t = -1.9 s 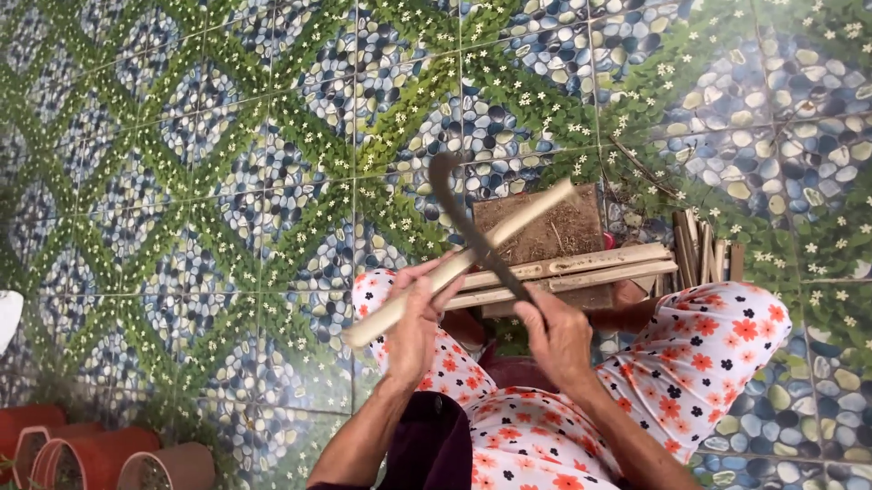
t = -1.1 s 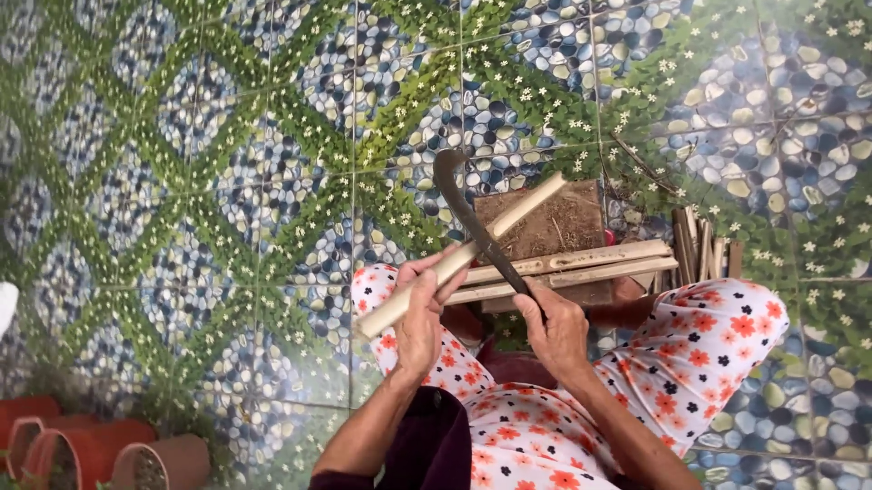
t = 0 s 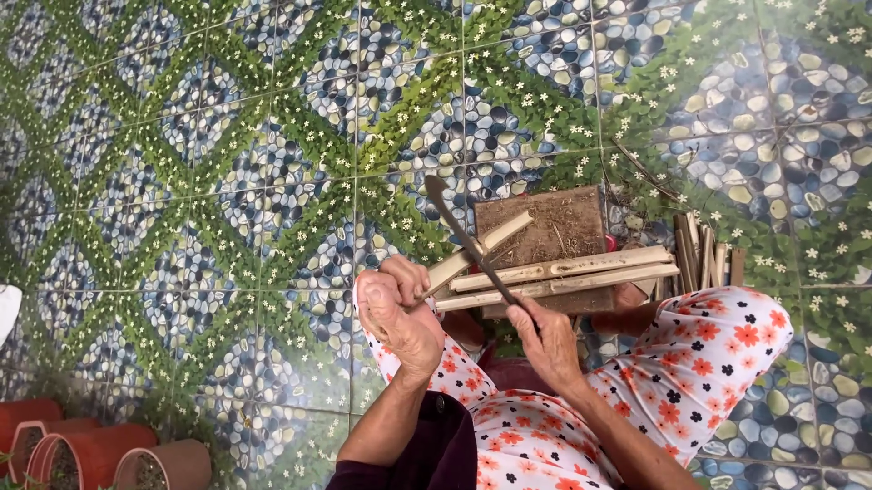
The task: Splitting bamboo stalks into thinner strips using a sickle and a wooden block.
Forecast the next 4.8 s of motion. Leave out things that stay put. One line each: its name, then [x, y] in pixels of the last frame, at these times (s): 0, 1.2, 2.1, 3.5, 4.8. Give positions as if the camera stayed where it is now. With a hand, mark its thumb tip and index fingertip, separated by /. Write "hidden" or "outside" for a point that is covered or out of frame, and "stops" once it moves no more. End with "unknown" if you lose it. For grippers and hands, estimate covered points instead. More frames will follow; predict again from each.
long-handled curved sickle: [496, 280] [489, 295] [501, 288] [507, 289] [583, 256]
left hand: [373, 287]/[398, 301] [372, 278]/[387, 300] [370, 273]/[385, 296] [380, 280]/[400, 301] [362, 269]/[382, 292]
right hand: [515, 313]/[510, 304] [510, 332]/[512, 312] [517, 322]/[521, 305] [527, 318]/[516, 306] [575, 279]/[565, 280]

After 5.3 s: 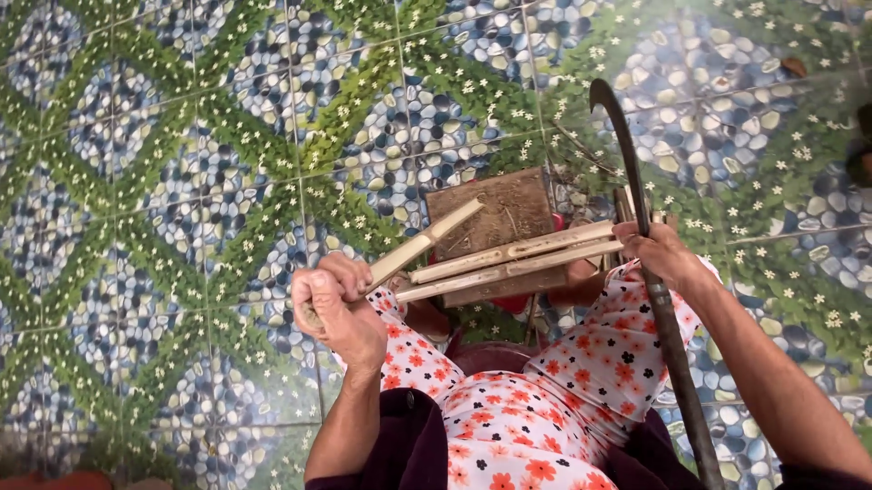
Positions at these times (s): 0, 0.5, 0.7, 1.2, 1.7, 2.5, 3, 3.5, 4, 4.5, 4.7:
long-handled curved sickle: [640, 211] [624, 215] [616, 212] [601, 221] [453, 289] [452, 290] [466, 266] [468, 260] [451, 279] [442, 288] [469, 259]
split bamboo piece with dark spots: [514, 250] [514, 251] [508, 252] [494, 254] stops
right hand: [631, 239]/[619, 228] [612, 243]/[604, 228] [609, 239]/[600, 226] [592, 233]/[590, 223] [477, 311]/[468, 297] [476, 317]/[471, 302] [480, 290]/[480, 288] [484, 277]/[480, 278] [469, 308]/[466, 298] [462, 310]/[454, 302] [484, 280]/[479, 278]

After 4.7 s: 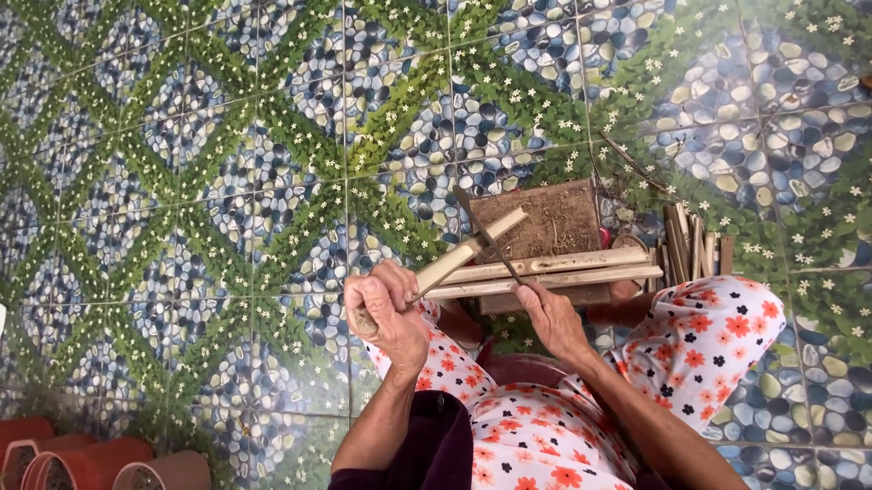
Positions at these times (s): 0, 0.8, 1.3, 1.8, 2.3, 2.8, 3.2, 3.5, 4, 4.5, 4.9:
long-handled curved sickle: [510, 268] [499, 283] [481, 294] [467, 297] [564, 221] [585, 211] [566, 232] [558, 248] [549, 258] [595, 205] [537, 278]
split bamboo strip: [455, 257] [452, 256] [452, 255] [434, 251] [393, 274] [392, 294] [403, 284] [386, 262] [476, 246] [501, 284] [499, 252]
left hand: [367, 283]/[385, 300] [359, 278]/[376, 296] [357, 269]/[380, 295] [291, 293]/[335, 315] [175, 357]/[242, 370] [173, 349]/[229, 373] [314, 295]/[296, 271] [454, 264]/[469, 249] [468, 294]/[483, 285] [475, 338]/[495, 331] [479, 313]/[495, 302]
right hand: [524, 290]/[519, 288] [514, 311]/[511, 306] [497, 320]/[492, 313] [483, 322]/[479, 307] [571, 239]/[549, 246] [577, 239]/[560, 234] [548, 251]/[554, 268] [543, 262]/[549, 291] [572, 297]/[572, 273] [600, 240]/[608, 236] [570, 301]/[566, 284]

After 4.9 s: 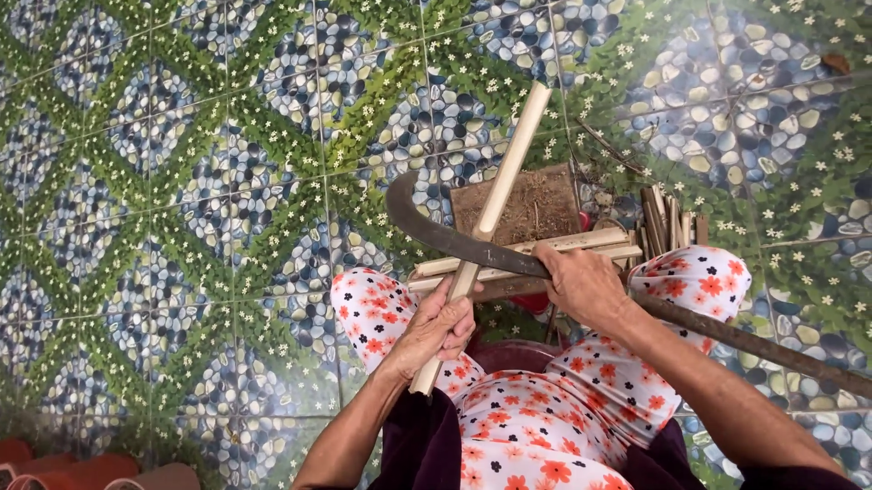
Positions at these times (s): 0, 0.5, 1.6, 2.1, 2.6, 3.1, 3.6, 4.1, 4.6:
long-handled curved sickle: [520, 263] [522, 261] [576, 179] [583, 178] [623, 143] [557, 229] [549, 233] [633, 155] [586, 203]
split bamboo strip: [481, 238] [478, 235] [498, 257] [496, 270] [497, 276] [494, 246] [494, 247] [493, 243] [506, 240]
left hand: [464, 300]/[480, 289] [469, 291]/[483, 278] [477, 320]/[493, 287] [475, 336]/[495, 306] [458, 347]/[484, 320] [476, 312]/[489, 279] [470, 325]/[484, 283] [472, 336]/[466, 274] [475, 329]/[489, 271]
right hand: [554, 284]/[549, 267] [551, 283]/[549, 263] [583, 217]/[588, 211] [598, 205]/[595, 197] [631, 173]/[625, 171] [575, 255]/[579, 241] [576, 263]/[572, 244] [626, 182]/[631, 182] [606, 232]/[598, 232]

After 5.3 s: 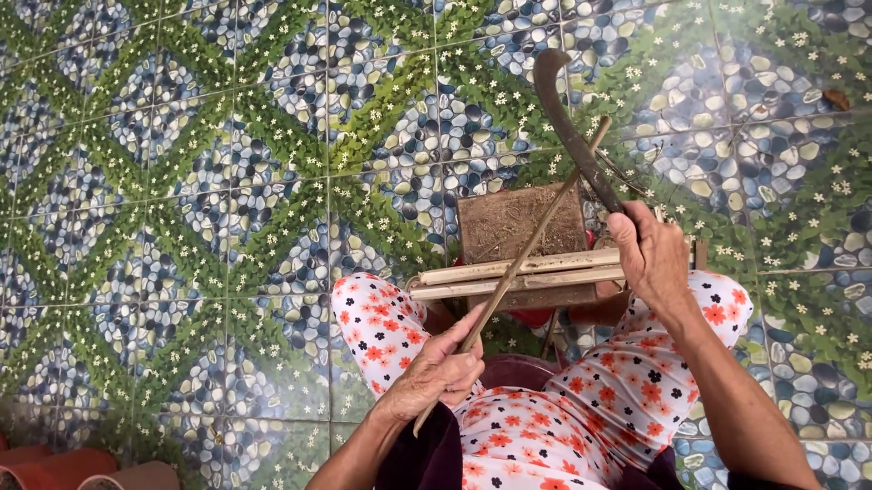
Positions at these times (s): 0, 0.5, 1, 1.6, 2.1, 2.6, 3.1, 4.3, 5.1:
long-handled curved sickle: [604, 191] [533, 278] [557, 243] [560, 243] [584, 197] [600, 175] [530, 266] [527, 271] [573, 198]
split bamboo strip: [511, 274] [504, 254] [504, 252] [500, 257] [496, 270] [494, 280] [502, 247] [506, 241] [509, 256]
left hand: [475, 361]/[483, 304] [478, 342]/[471, 281] [468, 347]/[471, 285] [456, 343]/[480, 293] [468, 357]/[470, 295] [470, 363]/[465, 306] [480, 323]/[478, 281] [490, 314]/[480, 274] [472, 345]/[477, 291]
right hand: [615, 224]/[616, 228] [548, 301]/[553, 288] [569, 269]/[572, 265] [571, 270]/[572, 259] [593, 226]/[599, 224] [607, 208]/[612, 216] [536, 285]/[558, 274] [538, 294]/[553, 279] [582, 224]/[594, 229]

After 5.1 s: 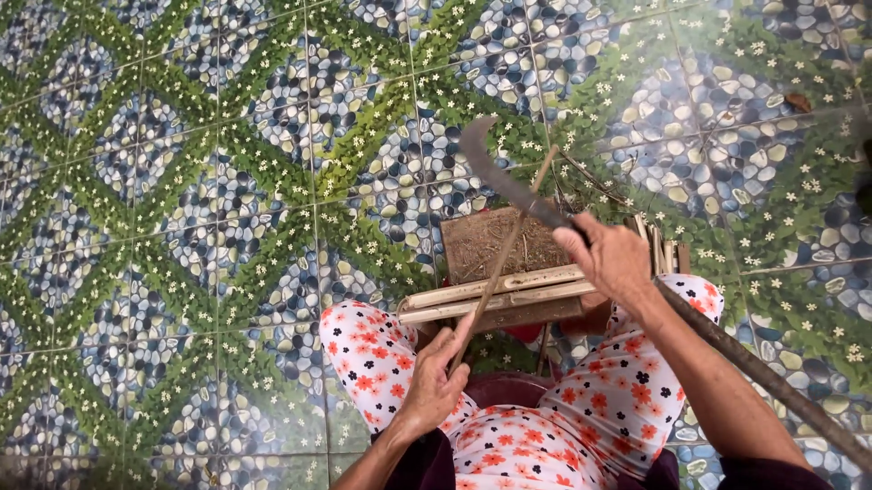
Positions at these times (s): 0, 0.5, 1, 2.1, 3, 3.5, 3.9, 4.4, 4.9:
long-handled curved sickle: [552, 216] [533, 257] [567, 202] [527, 267] [561, 209] [534, 261] [596, 171] [535, 266] [572, 202]
split bamboo strip: [495, 276] [492, 267] [496, 276] [493, 259] [493, 280] [501, 249] [489, 308] [492, 265] [488, 266]
left hand: [464, 369]/[465, 313] [462, 358]/[467, 306] [461, 357]/[470, 314] [478, 331]/[464, 284] [465, 359]/[464, 315] [488, 326]/[472, 278] [463, 380]/[458, 331] [478, 331]/[470, 284] [467, 325]/[468, 281]
right hand: [562, 242]/[575, 244] [544, 278]/[557, 274] [578, 229]/[589, 234] [539, 287]/[557, 279] [571, 230]/[578, 234] [544, 279]/[557, 275] [603, 195]/[612, 210] [549, 282]/[561, 282] [587, 226]/[585, 229]

